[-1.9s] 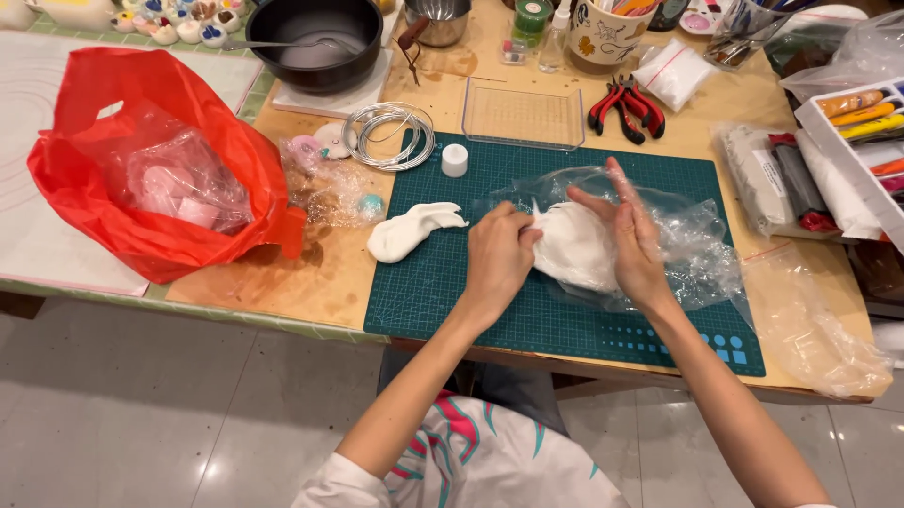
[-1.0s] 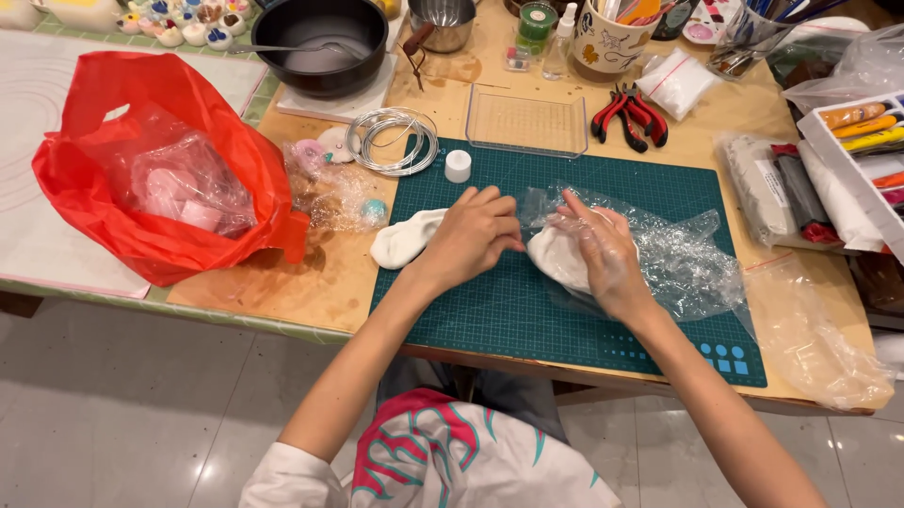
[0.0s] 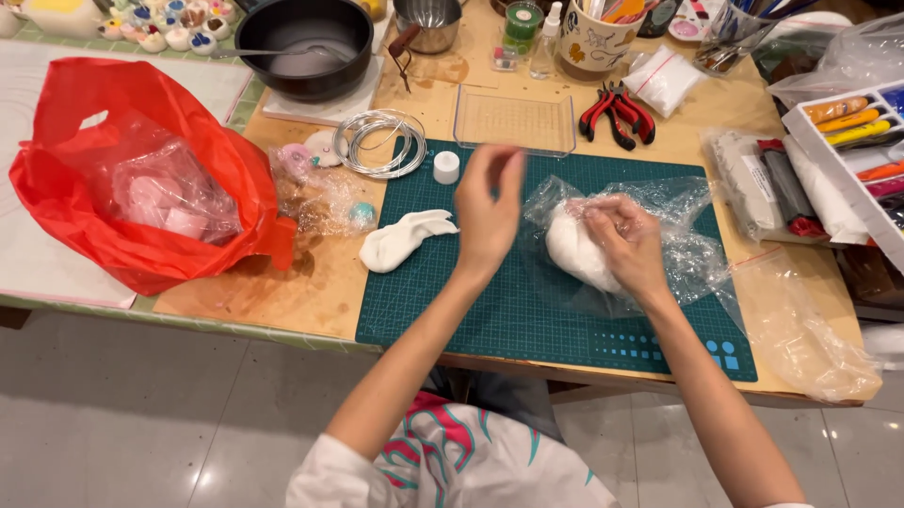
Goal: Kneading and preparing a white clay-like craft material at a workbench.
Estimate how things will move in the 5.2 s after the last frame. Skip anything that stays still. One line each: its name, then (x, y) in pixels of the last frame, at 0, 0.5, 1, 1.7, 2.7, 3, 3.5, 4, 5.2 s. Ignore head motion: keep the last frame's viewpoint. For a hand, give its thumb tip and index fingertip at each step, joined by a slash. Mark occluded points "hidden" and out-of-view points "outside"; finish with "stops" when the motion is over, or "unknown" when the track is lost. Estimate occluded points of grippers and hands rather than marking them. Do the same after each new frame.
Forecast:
large white clay lump in clear plastic wrap: (586, 246) (592, 261) (592, 260) (598, 259) (621, 230) (618, 230) (611, 227) (594, 216) (608, 346)
left hand: (543, 172)/(538, 157) (579, 225)/(579, 212) (594, 277)/(588, 261) (549, 287)/(585, 260) (584, 246)/(609, 224) (583, 270)/(598, 222) (581, 252)/(596, 201) (583, 236)/(591, 185) (590, 242)/(584, 233)
right hand: (591, 212)/(587, 211) (591, 222)/(601, 216) (636, 202)/(621, 198) (632, 256)/(598, 244) (588, 293)/(582, 275) (665, 241)/(676, 219) (623, 198)/(621, 193) (572, 254)/(583, 177) (621, 323)/(597, 285)

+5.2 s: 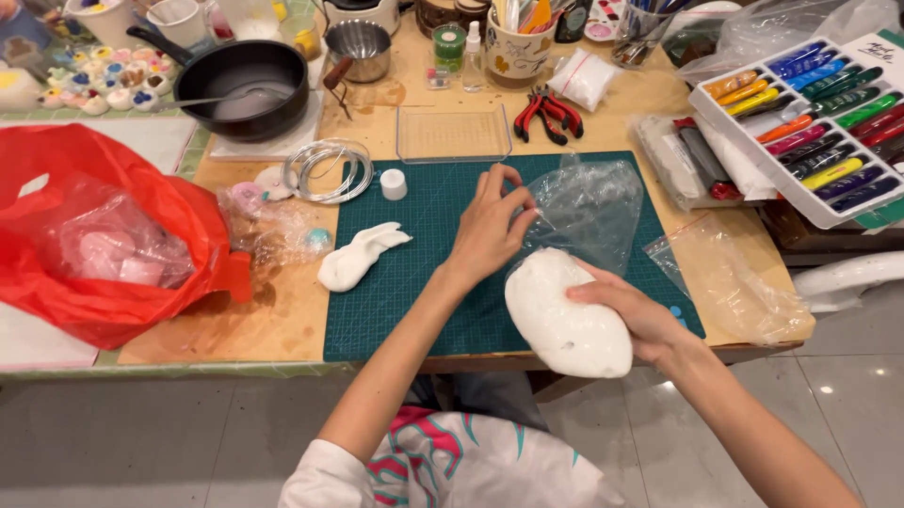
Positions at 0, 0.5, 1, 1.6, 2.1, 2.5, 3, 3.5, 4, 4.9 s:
large white clay lump in clear plastic wrap: (568, 313) (599, 255) (589, 216) (613, 202) (598, 200) (562, 202) (616, 169) (626, 162) (566, 175) (445, 74)
left hand: (533, 221)/(527, 214) (574, 243)/(567, 236) (617, 292)/(611, 285) (595, 269)/(576, 259) (617, 328)/(589, 319) (639, 247)/(659, 241) (575, 229)/(538, 199) (577, 278)/(566, 285) (573, 218)/(572, 195) (469, 119)/(460, 102)
right hand: (573, 288)/(549, 261) (621, 239)/(615, 209) (623, 235)/(604, 222) (650, 210)/(616, 190) (622, 219)/(617, 184) (582, 246)/(583, 244) (631, 195)/(624, 173) (636, 183)/(641, 159) (591, 204)/(594, 176) (615, 278)/(585, 263)

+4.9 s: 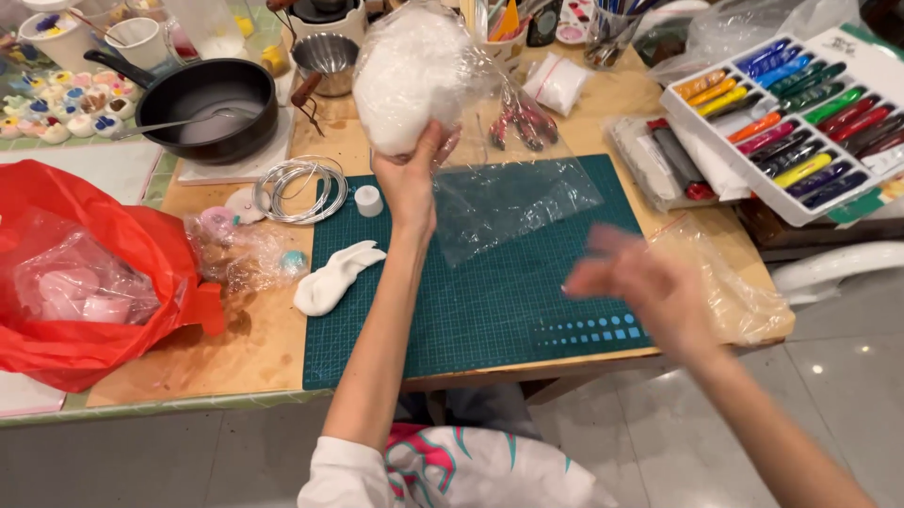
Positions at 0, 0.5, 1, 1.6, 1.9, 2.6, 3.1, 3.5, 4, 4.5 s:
large white clay lump in clear plastic wrap: (414, 80) (651, 184) (753, 262) (703, 260) stops
small white clay piece: (333, 277) (333, 277) (333, 277) (333, 277) (342, 272) (454, 177) (469, 176) (475, 174) (474, 185) (481, 188)
left hand: (438, 126)/(430, 108) (631, 245)/(603, 209) (719, 214)/(711, 208) (545, 222)/(538, 204) (358, 300)/(328, 264) (452, 129)/(451, 147) (466, 181)/(474, 146) (466, 175)/(465, 155) (476, 194)/(470, 174) (474, 189)/(468, 181)
right hand: (592, 280)/(563, 266) (730, 169)/(677, 138) (811, 262)/(835, 223) (695, 286)/(746, 238) (536, 272)/(527, 243) (442, 203)/(446, 134) (477, 199)/(480, 209) (488, 178)/(470, 191) (495, 183)/(481, 207) (492, 184)/(482, 199)

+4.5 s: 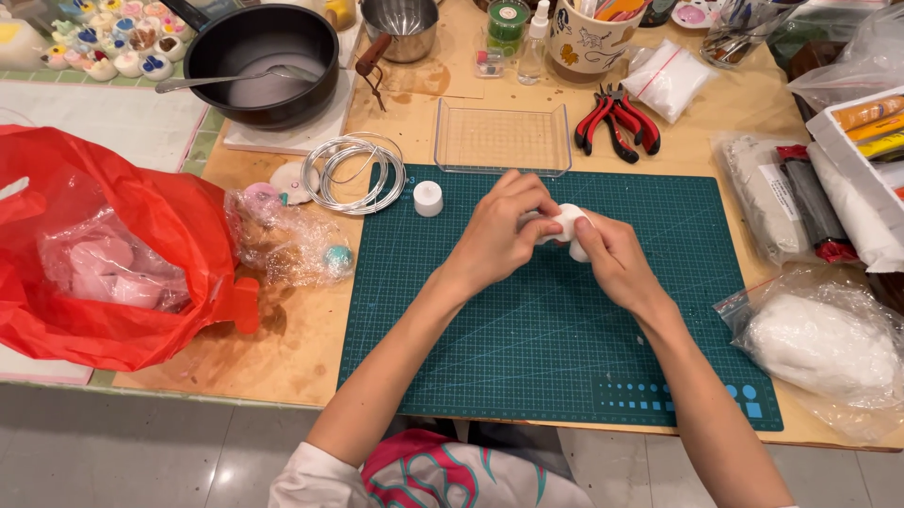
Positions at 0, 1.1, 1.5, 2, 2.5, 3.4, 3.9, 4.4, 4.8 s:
small white clay piece: (565, 226) (564, 242) (566, 248) (567, 255) (557, 241) (562, 274) (552, 262) (568, 271) (555, 288)
left hand: (557, 227)/(551, 217) (552, 217)/(543, 218) (550, 213)/(553, 209) (558, 233)/(562, 220) (544, 197)/(547, 207) (565, 215)/(560, 215) (549, 198)/(557, 213) (551, 255)/(556, 227) (529, 257)/(531, 242)
right hand: (577, 220)/(558, 230) (555, 238)/(554, 232) (557, 243)/(554, 248) (566, 237)/(558, 244) (559, 224)/(544, 234) (557, 228)/(544, 250) (555, 228)/(542, 244) (565, 219)/(544, 243) (548, 236)/(536, 252)

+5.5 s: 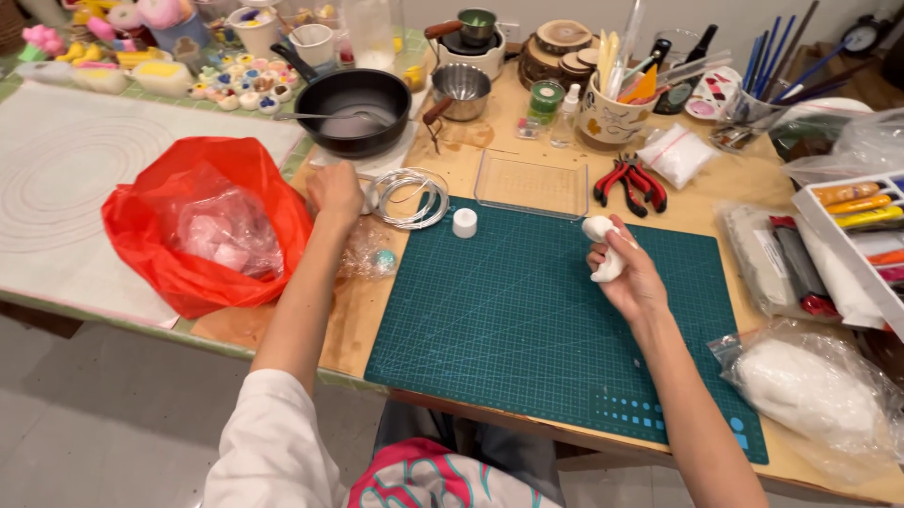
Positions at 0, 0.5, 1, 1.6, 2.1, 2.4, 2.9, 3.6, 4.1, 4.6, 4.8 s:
small white clay piece: (605, 248) (620, 269) (616, 260) (609, 248) (605, 235) (575, 236) (570, 230) (588, 225) (589, 248) (568, 246) (571, 249)
left hand: (347, 183)/(346, 180) (608, 274)/(610, 227) (616, 265)/(637, 226) (602, 258)/(606, 231) (589, 245)/(591, 220) (579, 254)/(581, 208) (584, 221)/(572, 224) (580, 247)/(577, 207) (600, 273)/(599, 207) (573, 227)/(568, 213) (568, 233)/(568, 216)
right hand: (622, 228)/(611, 217) (652, 221)/(617, 229) (634, 232)/(609, 223) (634, 218)/(590, 203) (634, 221)/(579, 217) (580, 252)/(568, 231) (566, 247)/(561, 245) (618, 227)/(571, 221) (604, 236)/(587, 227) (622, 227)/(564, 230) (617, 224)/(554, 239)

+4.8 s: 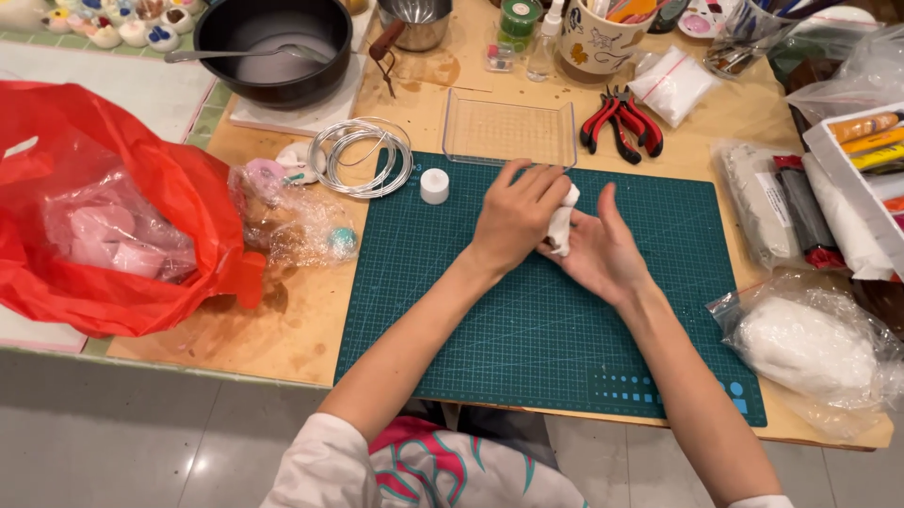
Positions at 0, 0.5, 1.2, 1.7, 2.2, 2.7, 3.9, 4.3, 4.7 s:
small white clay piece: (562, 219) (564, 198) (579, 200) (578, 204) (549, 202) (619, 195) (572, 202) (572, 199) (552, 193)
left hand: (560, 201)/(560, 181) (576, 204)/(574, 168) (579, 223)/(577, 181) (580, 201)/(583, 173) (545, 171)/(551, 184) (602, 235)/(611, 170) (567, 181)/(580, 197) (577, 195)/(577, 196) (545, 170)/(557, 191)
right hand: (614, 186)/(540, 205) (572, 202)/(555, 186) (632, 178)/(564, 171) (587, 198)/(571, 188) (563, 209)/(542, 203) (631, 190)/(603, 164) (614, 188)/(574, 183) (559, 218)/(564, 182) (556, 217)/(557, 174)

